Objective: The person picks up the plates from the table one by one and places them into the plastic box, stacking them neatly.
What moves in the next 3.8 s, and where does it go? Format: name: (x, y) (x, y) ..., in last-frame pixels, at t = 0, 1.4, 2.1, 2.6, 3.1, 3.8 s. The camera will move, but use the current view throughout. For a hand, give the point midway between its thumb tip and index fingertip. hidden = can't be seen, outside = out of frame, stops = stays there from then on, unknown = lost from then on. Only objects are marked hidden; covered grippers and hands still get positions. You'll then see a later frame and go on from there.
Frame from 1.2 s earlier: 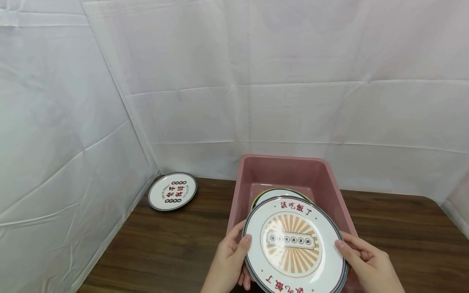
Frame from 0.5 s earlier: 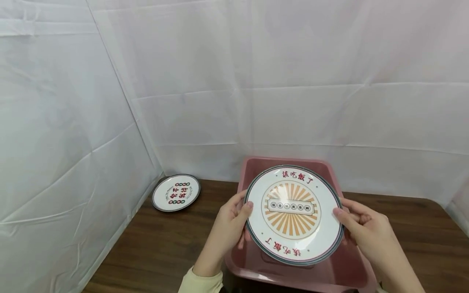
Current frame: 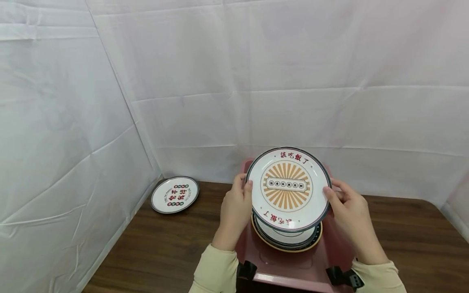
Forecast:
white plate with orange sunburst pattern: (288, 188) (288, 197) (286, 208) (285, 213) stops
left hand: (251, 177) (257, 186) (258, 197) (258, 201) stops
right hand: (325, 181) (318, 191) (316, 205) (315, 211) stops

